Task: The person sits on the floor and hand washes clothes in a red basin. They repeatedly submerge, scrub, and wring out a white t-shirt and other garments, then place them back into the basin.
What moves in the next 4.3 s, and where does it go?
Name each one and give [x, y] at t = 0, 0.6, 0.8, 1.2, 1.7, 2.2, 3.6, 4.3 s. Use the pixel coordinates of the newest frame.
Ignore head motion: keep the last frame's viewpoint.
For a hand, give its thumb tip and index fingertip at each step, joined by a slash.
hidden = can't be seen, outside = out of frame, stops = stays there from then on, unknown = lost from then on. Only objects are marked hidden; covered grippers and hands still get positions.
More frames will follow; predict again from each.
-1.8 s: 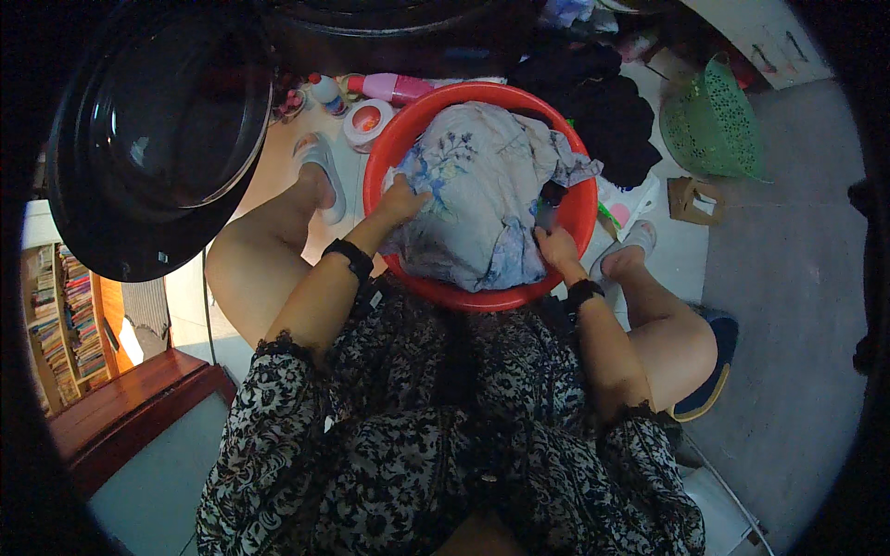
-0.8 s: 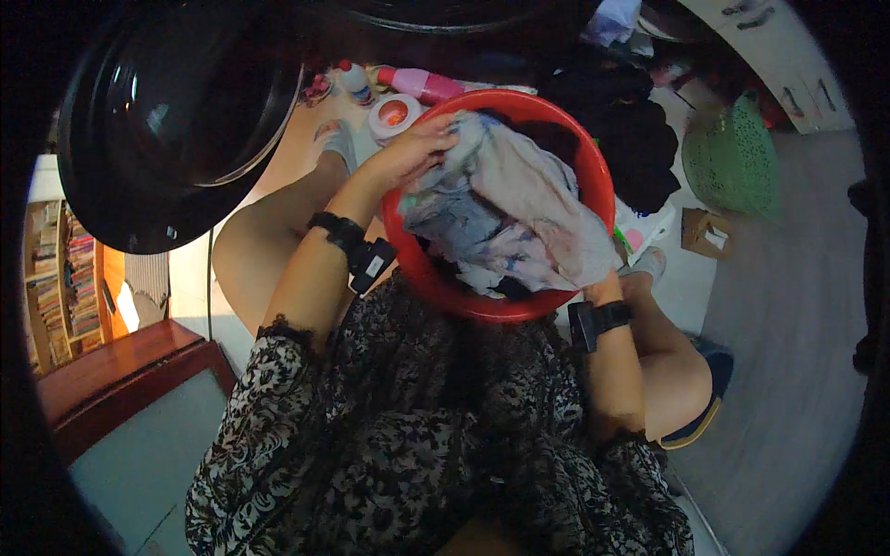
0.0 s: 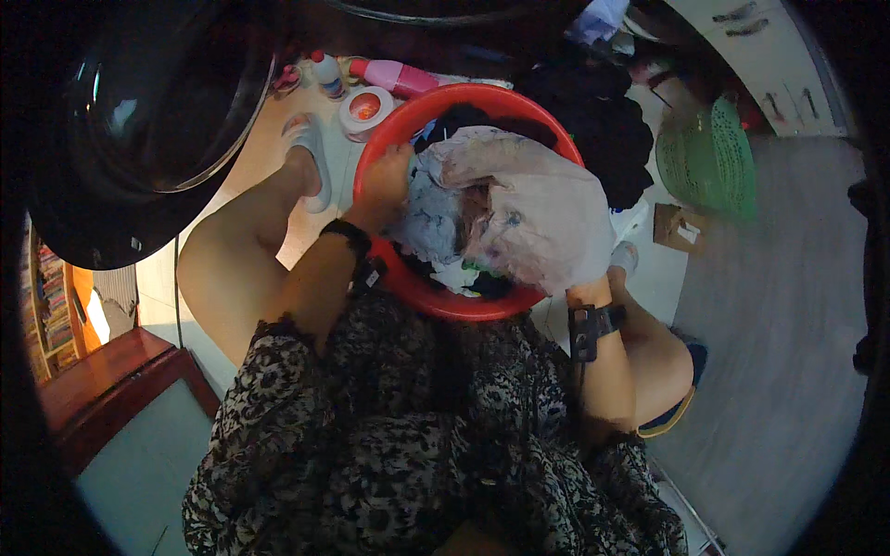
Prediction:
white garment with blue floral print: [512, 211] [500, 188] [532, 223] [506, 238] [497, 234] [524, 237] [502, 224] [490, 228]
pale green soap bar: [485, 225] [596, 255] hidden hidden hidden [489, 182] hidden [506, 295]
left hand: [401, 172]/[407, 153] [577, 243]/[601, 211] [557, 173]/[562, 141] [555, 216]/[564, 190] [485, 225]/[502, 203] [489, 200]/[497, 159] [402, 216]/[409, 206] [521, 319]/[514, 318]
right hand: [552, 232]/[547, 199] [526, 230]/[525, 198] [514, 235]/[508, 208] [541, 258]/[540, 224] [559, 238]/[531, 233] [601, 242]/[576, 226] [525, 263]/[524, 233] [495, 274]/[492, 254]

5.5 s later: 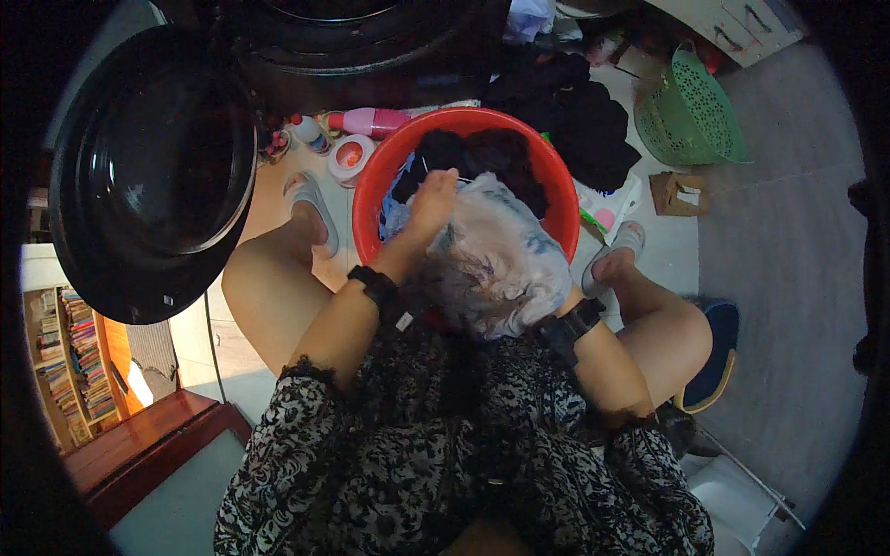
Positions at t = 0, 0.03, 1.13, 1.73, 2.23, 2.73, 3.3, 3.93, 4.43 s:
white garment with blue floral print: [494, 257] [494, 254] [493, 247] [496, 233] [468, 225] [482, 238] [487, 236] [494, 240] [498, 233]
pale green soap bar: hidden hidden [445, 179] [447, 203] hidden hidden hidden [482, 186] [445, 194]
left hand: [460, 181]/[451, 170] [450, 176]/[444, 169] [460, 182]/[450, 172] [485, 157]/[493, 140] [534, 232]/[538, 208] [521, 232]/[517, 204] [455, 192]/[449, 190] [496, 190]/[491, 173] [433, 168]/[416, 156]
right hand: [491, 279]/[487, 247] [491, 280]/[487, 246] [506, 263]/[481, 218] [502, 238]/[490, 208] [492, 243]/[484, 212] [495, 237]/[487, 207] [495, 229]/[495, 195] [488, 247]/[475, 225] [496, 232]/[478, 215]

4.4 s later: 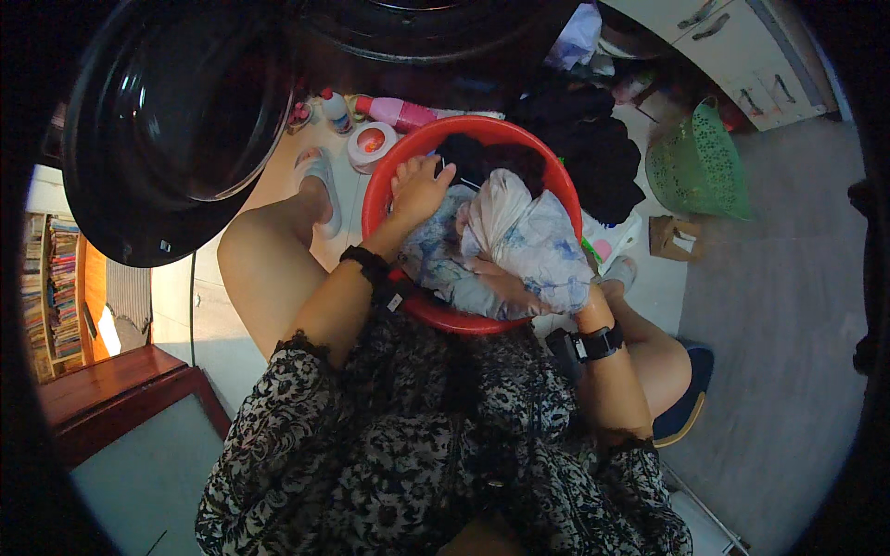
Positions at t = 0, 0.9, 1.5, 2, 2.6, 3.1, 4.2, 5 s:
white garment with blue floral print: [512, 243] [498, 227] [497, 242] [498, 211] [488, 233] [501, 226] [484, 228] [498, 244]
pale green soap bar: [469, 196] [411, 199] stops
left hand: [455, 170]/[440, 155] [559, 198]/[553, 183] [555, 182]/[542, 181] [564, 194]/[559, 195] [545, 186]/[537, 188] [510, 180]/[509, 150] [570, 196]/[568, 190] [562, 168]/[560, 176]
right hand: [511, 242]/[495, 223] [548, 176]/[512, 181] [521, 186]/[499, 188] [522, 177]/[503, 182] [521, 177]/[499, 181] [564, 162]/[530, 162] [520, 171]/[499, 168] [529, 174]/[508, 168]

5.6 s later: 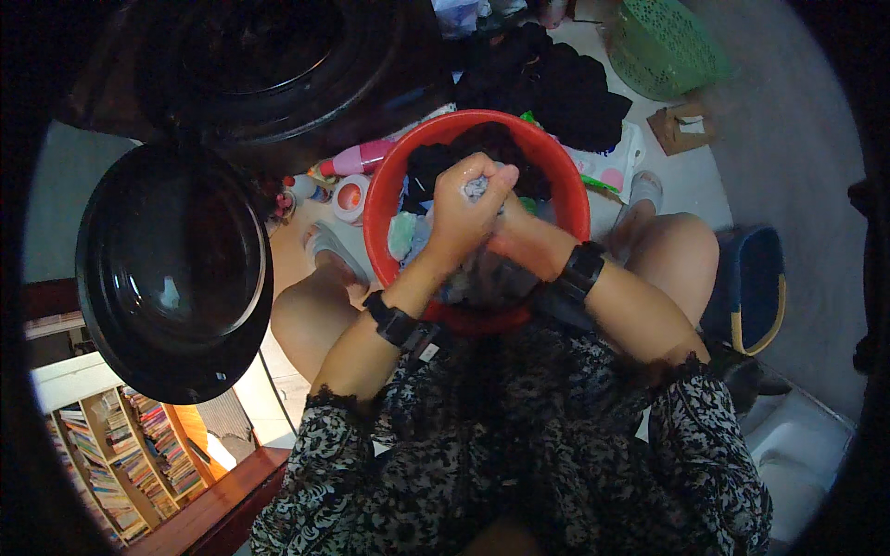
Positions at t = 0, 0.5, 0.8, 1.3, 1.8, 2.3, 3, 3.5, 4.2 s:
white garment with blue floral print: [480, 250] [486, 250] [459, 235] [452, 238] [480, 228] [465, 227] [452, 223] [460, 235] [451, 219]
left hand: [493, 159]/[493, 173] [479, 154]/[492, 171] [428, 118]/[452, 149] [416, 121]/[441, 156] [447, 213]/[447, 170] [457, 179]/[463, 134] [509, 180]/[488, 173] [482, 150]/[465, 153] [499, 153]/[497, 160]
right hand: [467, 179]/[453, 183] [480, 160]/[461, 162] [451, 188]/[435, 201] [443, 200]/[429, 215] [521, 138]/[505, 152] [468, 184]/[457, 159] [470, 221]/[455, 233] [461, 189]/[443, 202] [472, 178]/[453, 188]

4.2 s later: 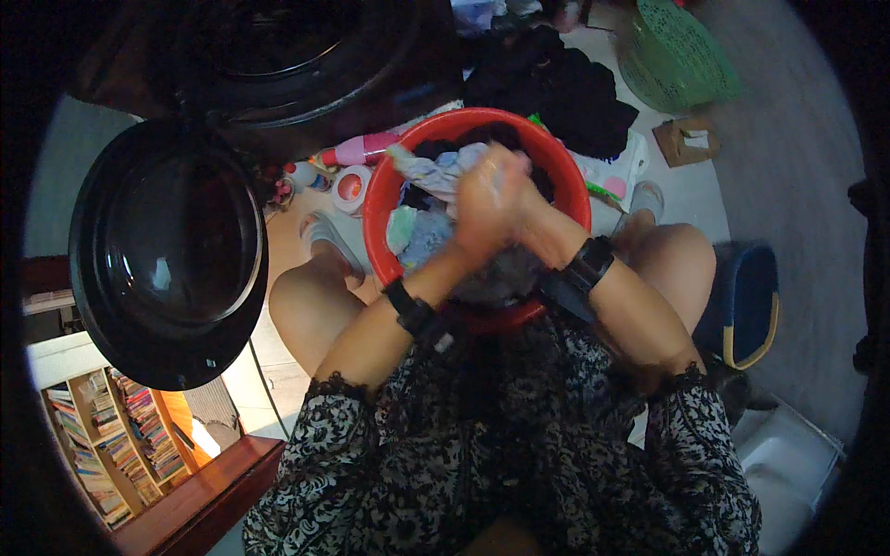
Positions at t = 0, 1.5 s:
white garment with blue floral print: [456, 215] [477, 205]
left hand: [511, 151]/[508, 158] [410, 116]/[432, 134]
right hand: [480, 175]/[459, 183] [511, 127]/[480, 132]

